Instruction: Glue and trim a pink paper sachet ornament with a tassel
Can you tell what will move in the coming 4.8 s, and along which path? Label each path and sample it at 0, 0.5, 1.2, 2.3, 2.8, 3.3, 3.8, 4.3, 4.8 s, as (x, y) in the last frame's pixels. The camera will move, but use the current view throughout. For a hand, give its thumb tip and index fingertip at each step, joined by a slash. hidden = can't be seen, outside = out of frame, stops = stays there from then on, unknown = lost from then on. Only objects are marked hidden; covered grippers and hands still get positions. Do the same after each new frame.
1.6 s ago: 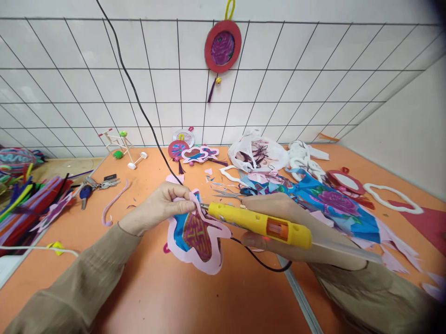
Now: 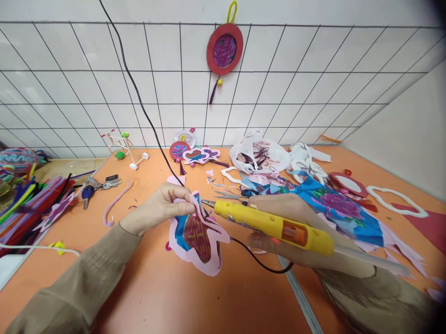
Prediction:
yellow hot glue gun: (272, 225) (267, 225) (264, 234) (274, 222) (233, 216) (237, 223) stops
pink paper sachet ornament with blue and brown center: (196, 237) (197, 237) (198, 236) (197, 232) (183, 228) (199, 225) (209, 236) (212, 244) (216, 243)
left hand: (203, 210)/(197, 217) (205, 212)/(201, 219) (206, 211)/(201, 217) (204, 208)/(198, 215) (187, 203)/(185, 208) (206, 199)/(197, 209) (221, 216)/(207, 222) (222, 220)/(206, 227) (222, 221)/(208, 225)
right hand: (242, 233)/(243, 232) (241, 233)/(243, 233) (244, 244)/(255, 241) (244, 226)/(255, 229) (227, 222)/(216, 207) (226, 191)/(222, 195) (218, 218)/(222, 223) (221, 209)/(225, 220) (222, 208)/(230, 222)

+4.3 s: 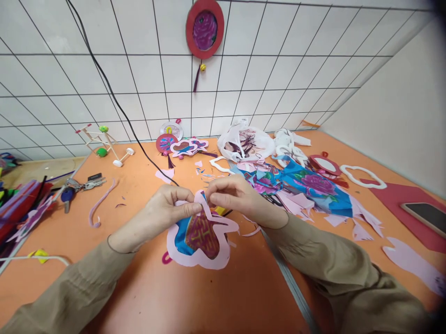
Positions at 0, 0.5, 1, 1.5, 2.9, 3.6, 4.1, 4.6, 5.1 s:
pink paper sachet ornament with blue and brown center: (199, 235) (203, 233) (200, 239) (195, 226) (194, 222) (192, 209) (198, 178) (199, 193) (193, 207)
left hand: (208, 210)/(193, 218) (207, 212)/(194, 217) (206, 215)/(198, 222) (204, 207)/(194, 214) (201, 202)/(192, 209) (195, 190)/(181, 201) (176, 166)/(185, 174) (190, 181)/(189, 189) (194, 191)/(189, 199)
right hand: (205, 200)/(210, 210) (207, 198)/(216, 211) (200, 197)/(213, 210) (206, 187)/(213, 205) (199, 206)/(212, 208) (206, 194)/(210, 200) (214, 176)/(215, 182) (209, 187)/(212, 190) (203, 201)/(205, 202)

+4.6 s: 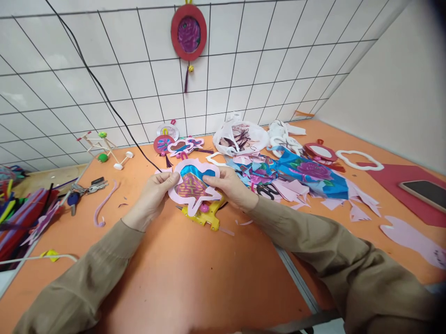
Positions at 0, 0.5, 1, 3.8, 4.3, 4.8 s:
yellow hot glue gun: (205, 217) (205, 217) (205, 217) (218, 212) (214, 219) (214, 216)
pink paper sachet ornament with blue and brown center: (193, 186) (188, 198) (199, 220) hidden (172, 241) (174, 239)
left hand: (184, 174)/(184, 183) (186, 182)/(184, 191) (198, 206)/(191, 208) unknown
right hand: (201, 179)/(207, 183) (196, 191)/(199, 193) (203, 201)/(204, 202) (205, 240)/(206, 233) (208, 242)/(214, 238) (210, 237)/(214, 234)

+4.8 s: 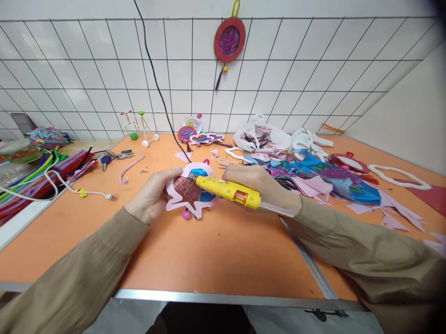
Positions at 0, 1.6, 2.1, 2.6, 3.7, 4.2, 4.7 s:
yellow hot glue gun: (227, 190) (228, 189) (228, 191) (233, 185) (230, 170) (236, 160) (232, 170)
pink paper sachet ornament with blue and brown center: (191, 188) (195, 191) (196, 194) hidden (205, 209) (209, 212) (210, 215)
left hand: (188, 172)/(204, 180) (191, 172)/(200, 184) (194, 177)/(195, 186) unknown
right hand: (224, 191)/(228, 192) (225, 189)/(233, 191) (228, 191)/(238, 194) (222, 188)/(235, 190) (219, 184)/(215, 178) (222, 172)/(220, 173) (218, 186)/(213, 179)

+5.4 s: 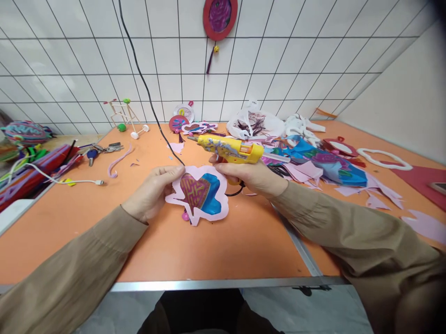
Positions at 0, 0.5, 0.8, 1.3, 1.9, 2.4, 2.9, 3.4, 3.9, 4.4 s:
yellow hot glue gun: (231, 149) (232, 152) (236, 150) (241, 142) (255, 140) (226, 159) (224, 162) (225, 172) (243, 161) (242, 174)
pink paper sachet ornament with blue and brown center: (201, 194) (200, 191) (198, 187) (203, 177) (196, 197) (197, 201) (198, 192) (199, 196) (188, 176) (184, 175)
left hand: (189, 167)/(188, 183) (191, 169)/(190, 181) (181, 158)/(185, 181) (184, 163)/(187, 176) (198, 180)/(190, 187) (201, 184)/(191, 189) (186, 172)/(181, 163) (206, 186)/(198, 180) (195, 175)/(192, 175) (190, 176)/(190, 174)
right hand: (215, 167)/(210, 161) (214, 167)/(211, 161) (217, 163)/(215, 159) (221, 154)/(220, 153) (234, 159)/(227, 149) (212, 174)/(205, 166) (209, 174)/(204, 173) (207, 179)/(202, 176) (216, 170)/(216, 173) (225, 178)/(236, 181)

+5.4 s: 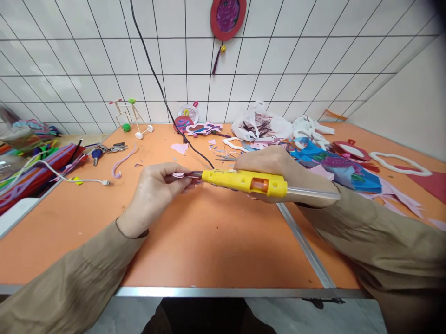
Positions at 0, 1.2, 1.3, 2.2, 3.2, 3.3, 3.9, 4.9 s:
yellow hot glue gun: (244, 182) (244, 183) (245, 183) (239, 191) (242, 191) (243, 191) hidden (216, 185)
pink paper sachet ornament with blue and brown center: (187, 176) (190, 178) (190, 178) (183, 178) (184, 178) (184, 178) (194, 182) (212, 197)
left hand: (195, 179)/(196, 175) (199, 176)/(202, 175) (198, 177)/(201, 175) (195, 181)/(196, 179) (187, 177)/(191, 174) (187, 176)/(191, 173) (194, 176)/(194, 178) (209, 186)/(216, 195)
right hand: (236, 182)/(251, 185) (243, 177)/(256, 180) (246, 176)/(255, 180) (236, 181)/(249, 185) stops

